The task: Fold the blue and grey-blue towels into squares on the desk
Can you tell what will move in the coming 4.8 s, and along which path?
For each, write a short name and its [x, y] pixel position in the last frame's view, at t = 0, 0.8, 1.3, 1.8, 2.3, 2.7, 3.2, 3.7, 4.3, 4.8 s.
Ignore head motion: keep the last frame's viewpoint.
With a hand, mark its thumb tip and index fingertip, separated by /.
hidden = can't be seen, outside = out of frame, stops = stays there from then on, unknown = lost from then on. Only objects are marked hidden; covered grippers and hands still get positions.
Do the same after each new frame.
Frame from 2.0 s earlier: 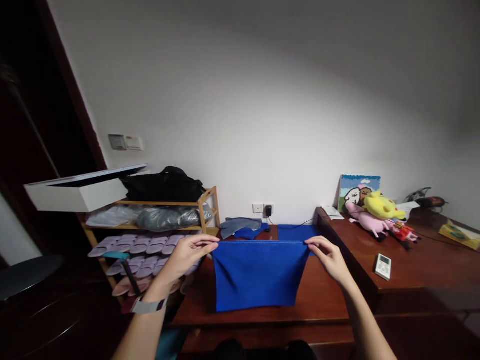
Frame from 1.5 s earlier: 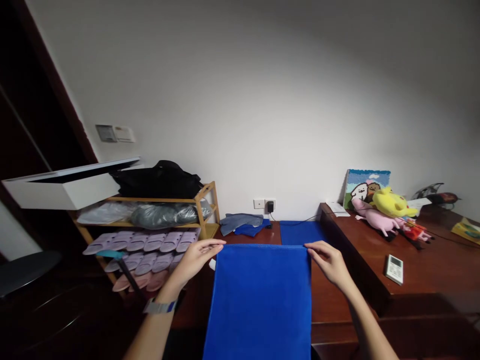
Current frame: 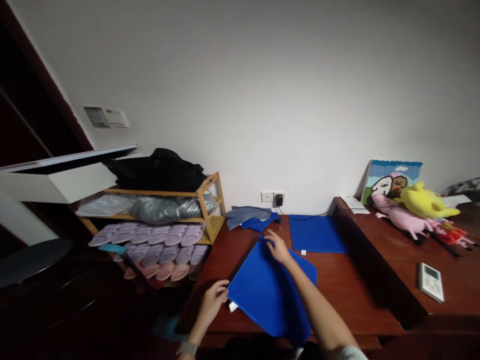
left hand: [230, 287]/[230, 285] [219, 314]/[223, 316] [220, 318]/[223, 317] [242, 296]/[247, 288] [294, 262]/[292, 253] [274, 263]/[270, 252] [250, 259]/[243, 250] [290, 268]/[289, 255] [253, 259]/[249, 248] [269, 264]/[266, 250]
right hand: [271, 241]/[266, 239] [298, 281]/[296, 269] [295, 292]/[296, 277] [291, 261]/[294, 252] stops

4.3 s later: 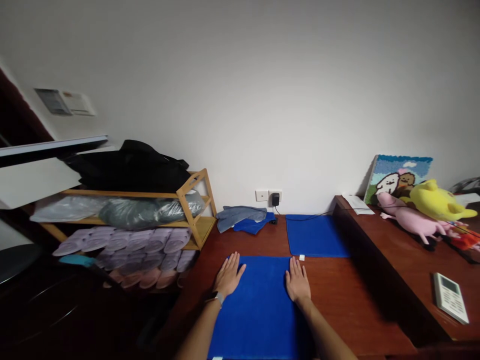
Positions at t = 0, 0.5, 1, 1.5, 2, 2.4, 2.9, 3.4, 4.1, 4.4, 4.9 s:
left hand: [245, 266]/[241, 253] [263, 272]/[261, 256] [261, 270]/[256, 257] [270, 282]/[269, 264] [252, 287]/[246, 270] [252, 287]/[245, 270] [264, 287]/[259, 270] [261, 297]/[255, 278] [242, 294]/[235, 277] [291, 315]/[289, 291] [235, 315]/[226, 293]
right hand: [287, 271]/[291, 259] [287, 271]/[291, 258] [287, 270]/[291, 259] [287, 271]/[291, 259] [287, 270]/[291, 258] [291, 284]/[294, 270] [289, 292]/[293, 276] [289, 292]/[293, 277] [289, 310]/[293, 290] stops

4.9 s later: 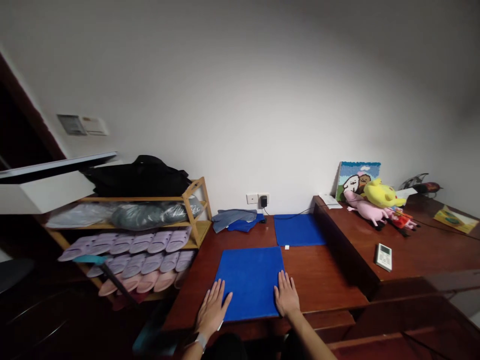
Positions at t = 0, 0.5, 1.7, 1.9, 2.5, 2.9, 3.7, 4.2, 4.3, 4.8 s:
left hand: [231, 295]/[223, 280] [229, 295]/[220, 281] [224, 306]/[219, 288] [224, 305]/[219, 288] [276, 292]/[275, 274] [238, 285]/[231, 273] [257, 274]/[252, 259] [242, 273]/[236, 263] [235, 273]/[229, 262] [235, 273]/[229, 261]
right hand: [276, 286]/[280, 273] [276, 299]/[280, 283] [277, 300]/[281, 285] [277, 304]/[281, 288] [277, 306]/[280, 290] [277, 306]/[281, 290] [275, 277]/[279, 265] [275, 277]/[280, 266] [275, 277]/[280, 266] [273, 264]/[277, 255]

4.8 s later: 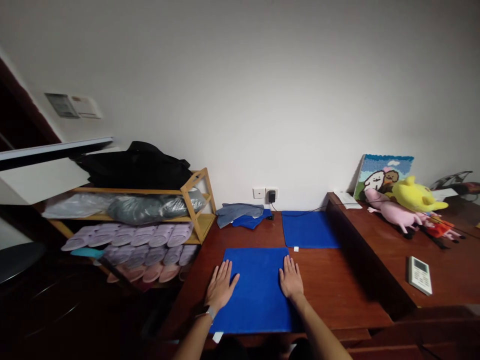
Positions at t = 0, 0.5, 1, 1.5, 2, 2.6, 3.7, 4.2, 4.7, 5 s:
left hand: [240, 275]/[233, 260] [276, 269]/[273, 255] [234, 264]/[228, 253] [235, 262]/[231, 250] [270, 258]/[267, 246] [234, 259]/[227, 250] [239, 259]/[233, 249] [240, 259]/[234, 248] [274, 266]/[272, 254] [236, 268]/[230, 256]
right hand: [281, 268]/[286, 257] [282, 268]/[286, 257] [281, 263]/[286, 252] [280, 257]/[284, 247] [281, 257]/[284, 247] [280, 257]/[284, 248] [281, 257]/[284, 248] [280, 262]/[285, 252] stops

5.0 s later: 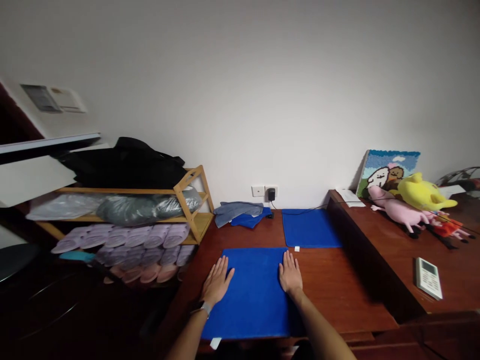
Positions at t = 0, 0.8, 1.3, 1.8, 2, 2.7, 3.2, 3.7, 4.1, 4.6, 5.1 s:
left hand: [234, 269]/[228, 256] [252, 272]/[250, 255] [247, 278]/[242, 263] [234, 280]/[228, 265] [233, 280]/[227, 266] [257, 292]/[254, 274] [231, 296]/[225, 278] [244, 295]/[237, 276] [277, 305]/[275, 284] [227, 305]/[223, 285] [225, 304]/[222, 285]
right hand: [281, 263]/[285, 252] [281, 273]/[285, 260] [281, 273]/[285, 261] [281, 280]/[287, 266] [282, 287]/[287, 272] [283, 287]/[287, 272] [283, 292]/[288, 276] [283, 301]/[288, 284] [284, 303]/[287, 285] [284, 303]/[288, 285] [284, 293]/[288, 276]

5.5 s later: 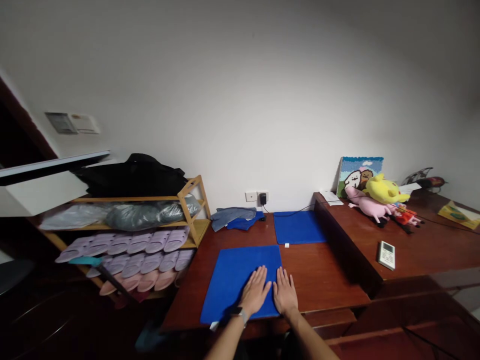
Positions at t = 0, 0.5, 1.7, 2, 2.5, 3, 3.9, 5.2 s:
left hand: [266, 285]/[266, 269] [232, 286]/[227, 272] [256, 277]/[253, 263] [265, 273]/[262, 261] [229, 277]/[222, 265] [235, 274]/[233, 261] [234, 270]/[230, 258] [236, 259]/[231, 250]
right hand: [274, 283]/[277, 270] [274, 284]/[278, 271] [272, 273]/[276, 262] [272, 274]/[275, 262] [271, 269]/[275, 258] [271, 264]/[274, 254] [271, 260]/[275, 251] [271, 256]/[274, 247]

